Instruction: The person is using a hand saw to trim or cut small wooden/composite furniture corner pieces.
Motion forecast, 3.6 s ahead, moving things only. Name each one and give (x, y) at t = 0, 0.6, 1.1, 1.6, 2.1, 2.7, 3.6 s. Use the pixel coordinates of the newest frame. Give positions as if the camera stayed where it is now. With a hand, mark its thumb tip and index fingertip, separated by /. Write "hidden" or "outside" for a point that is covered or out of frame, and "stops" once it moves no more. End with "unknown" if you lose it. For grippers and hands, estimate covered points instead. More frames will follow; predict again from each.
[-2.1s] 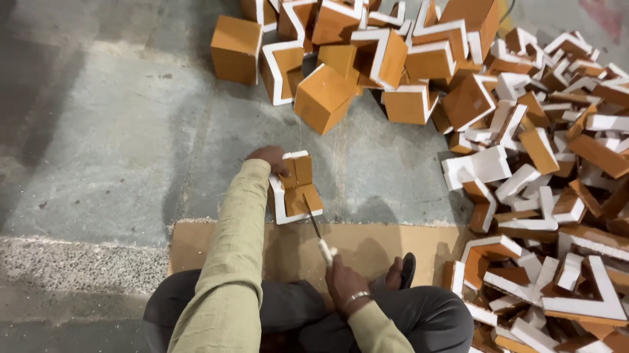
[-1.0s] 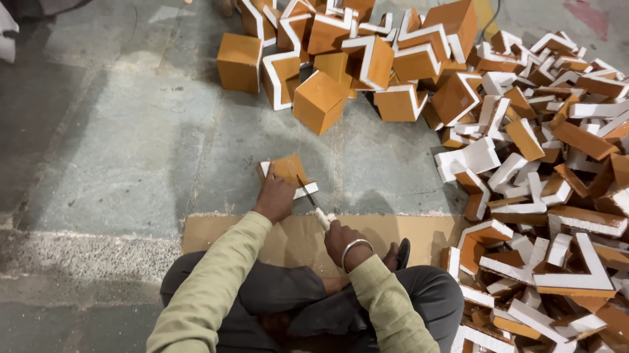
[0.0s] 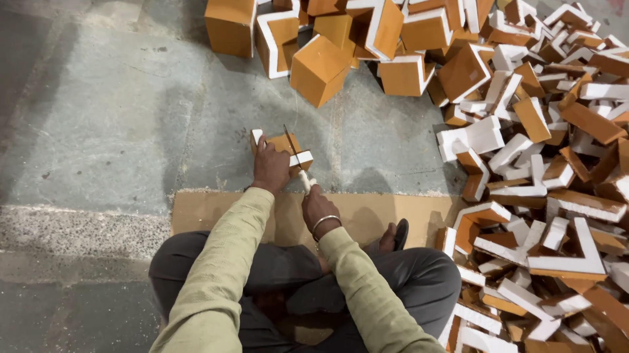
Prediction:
white-handled hand saw: (300, 167) (299, 170) (294, 171) (295, 179) (298, 185) (304, 187) (307, 190)
brown and white corner piece: (282, 152) (282, 148) (282, 150) (280, 150) (286, 156) (287, 166) (291, 166)
left hand: (288, 168)/(286, 164) (286, 162)/(284, 161) (289, 165)/(287, 160) (290, 163)/(287, 159) (295, 168)/(289, 164) (319, 160)/(295, 144) (315, 152)/(290, 144)
right hand: (308, 196)/(316, 196) (307, 203)/(314, 202) (304, 199)/(309, 199) (302, 199)/(307, 199) (304, 203)/(309, 201) (311, 207)/(318, 207) (315, 224)/(318, 220)

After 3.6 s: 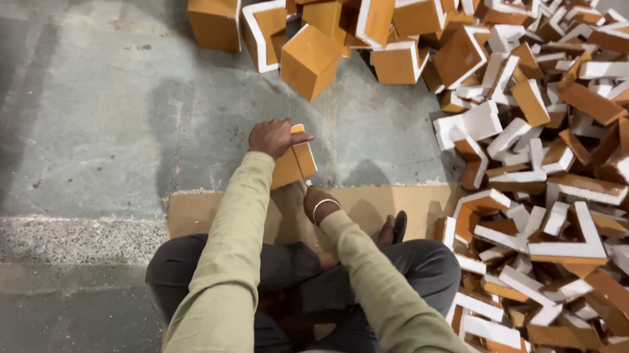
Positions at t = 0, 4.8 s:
white-handled hand saw: (307, 180) (496, 273)
right hand: (317, 214)/(320, 210) (491, 283)/(498, 284)

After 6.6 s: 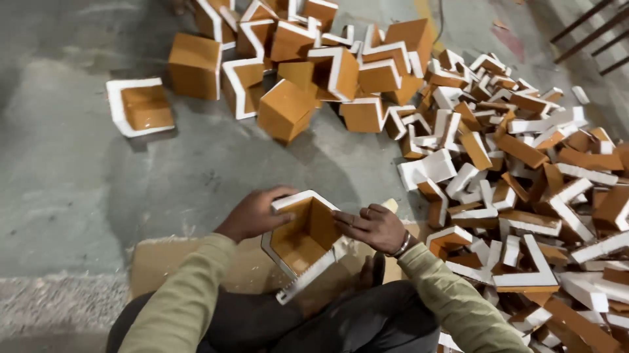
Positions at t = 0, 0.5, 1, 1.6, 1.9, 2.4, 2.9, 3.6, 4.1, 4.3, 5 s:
white-handled hand saw: (378, 212) (329, 191) (302, 198) (299, 201) (297, 202) (289, 190) (287, 189) (293, 209) (294, 216) (285, 193) (296, 223)
brown and white corner piece: (303, 240) (283, 204) (282, 200) (282, 200) (283, 201) (280, 205) stops
left hand: (293, 219)/(295, 193) (285, 210)/(260, 175) (276, 199)/(256, 175) (275, 200)/(257, 177) (283, 193)/(269, 169) (279, 188)/(272, 184) (273, 191)/(270, 182) (268, 190)/(268, 184) (269, 188)/(270, 184) (271, 189)/(271, 185) (271, 193)/(272, 184)
right hand: (354, 228)/(339, 222) (332, 223)/(335, 221) (306, 228)/(316, 222) (304, 230)/(313, 226) (302, 233)/(312, 225) (294, 218)/(301, 216) (294, 217)/(301, 214) (304, 234)/(310, 228) (303, 241)/(310, 237) (295, 220)/(300, 217) (305, 245)/(310, 236)

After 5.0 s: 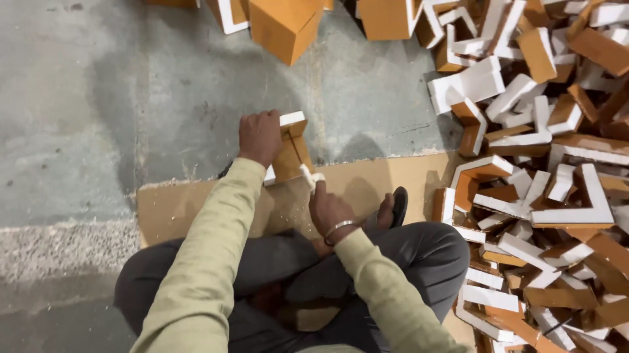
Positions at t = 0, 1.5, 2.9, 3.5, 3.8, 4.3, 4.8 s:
white-handled hand saw: (303, 166) (300, 168) (315, 179) (298, 145) (299, 157) (298, 159) (302, 171)
brown and white corner piece: (287, 147) (288, 145) (278, 137) (264, 122) stops
left hand: (274, 131)/(275, 121) (279, 127)/(275, 119) (272, 120)/(257, 118) (284, 151)/(272, 134) (270, 131)/(270, 131) (269, 131)/(269, 130) (277, 132)/(270, 131)
right hand: (312, 190)/(319, 179) (308, 195)/(315, 191) (330, 210)/(338, 203) (310, 180)/(320, 174) (310, 186)/(319, 178) (310, 186)/(318, 179) (314, 197)/(321, 190)

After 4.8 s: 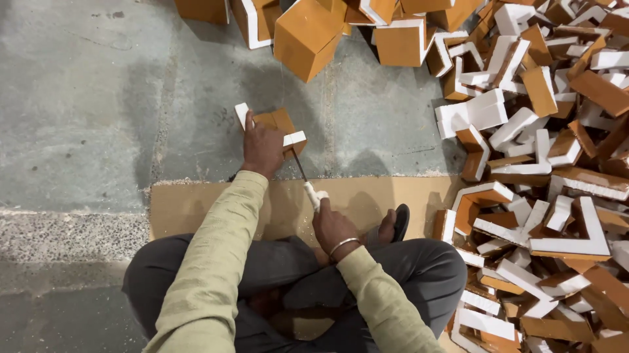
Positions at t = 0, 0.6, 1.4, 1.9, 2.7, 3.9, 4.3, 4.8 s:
white-handled hand saw: (306, 181) (297, 166) (316, 195) (314, 193) (309, 186) (322, 214) stops
brown and white corner piece: (272, 129) (270, 130) (288, 180) (293, 172) (302, 170) (344, 195) outside outside
left hand: (285, 141)/(279, 140) (280, 144)/(278, 139) (320, 152)/(291, 137) (314, 134)/(287, 121) (311, 128)/(291, 119) (265, 148)/(247, 141) (72, 214)/(29, 225) (254, 102)/(220, 58)
right hand: (316, 208)/(323, 202) (308, 189)/(313, 183) (328, 226)/(338, 223) (325, 222)/(330, 221) (317, 201)/(321, 201) (335, 240)/(340, 235) (341, 238)/(346, 231) (343, 238)/(349, 235)

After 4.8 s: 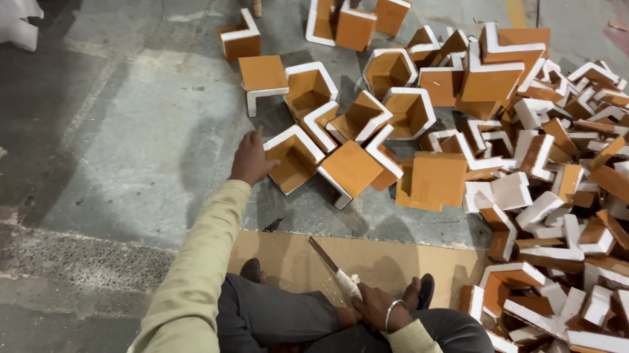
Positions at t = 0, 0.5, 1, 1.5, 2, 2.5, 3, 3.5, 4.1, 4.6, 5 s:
white-handled hand saw: (337, 272) (332, 258) (327, 230) (315, 223) (312, 224) (298, 202) (296, 203) (294, 202) (303, 225) (307, 235) (312, 243)
brown and white corner piece: (293, 159) (279, 181) (294, 219) (294, 216) (293, 216) (289, 218) (288, 215) (287, 213) (291, 212) (295, 213) (296, 216)
left hand: (282, 162)/(259, 126) (267, 160)/(258, 147) (287, 208)/(282, 182) (286, 199)/(280, 191) (285, 200)/(280, 193) (283, 203)/(281, 198) (280, 201)/(281, 195) (281, 202)/(280, 192) (282, 198)/(283, 191) (284, 194)/(284, 189) (288, 199)/(284, 189)
right hand: (354, 298)/(360, 296) (350, 287)/(347, 281) (332, 262)/(342, 254) (320, 254)/(330, 245) (316, 255)/(327, 246) (301, 225)/(310, 221) (300, 221)/(309, 219) (300, 219)/(306, 218) (310, 244)/(316, 243) (311, 256)/(320, 250) (317, 264)/(325, 259)

